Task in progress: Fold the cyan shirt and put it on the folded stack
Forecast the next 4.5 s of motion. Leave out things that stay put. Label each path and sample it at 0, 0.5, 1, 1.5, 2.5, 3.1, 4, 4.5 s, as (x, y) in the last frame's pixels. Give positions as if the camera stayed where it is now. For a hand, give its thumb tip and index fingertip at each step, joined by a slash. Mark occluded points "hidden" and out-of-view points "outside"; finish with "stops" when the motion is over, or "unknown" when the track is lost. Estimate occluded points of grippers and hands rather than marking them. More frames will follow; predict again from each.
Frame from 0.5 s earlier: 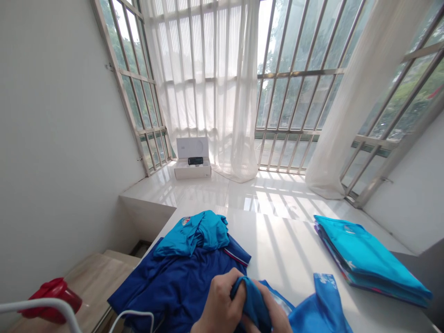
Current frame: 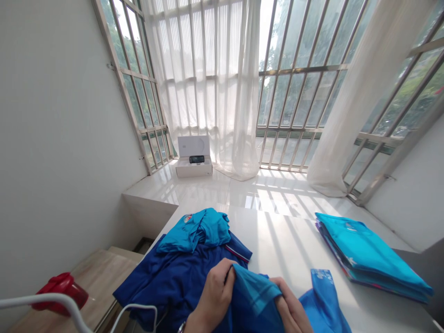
blue Yantai Marathon T-shirt: (258, 303) (268, 313) (270, 306) (273, 313) (259, 290) (256, 252) (272, 219) outside
left hand: (233, 267)/(240, 275) (248, 303)/(256, 293) (202, 250)/(210, 273) (266, 310)/(265, 313) (202, 246)/(201, 245) (193, 225)/(190, 221) (193, 203)/(192, 205) unknown

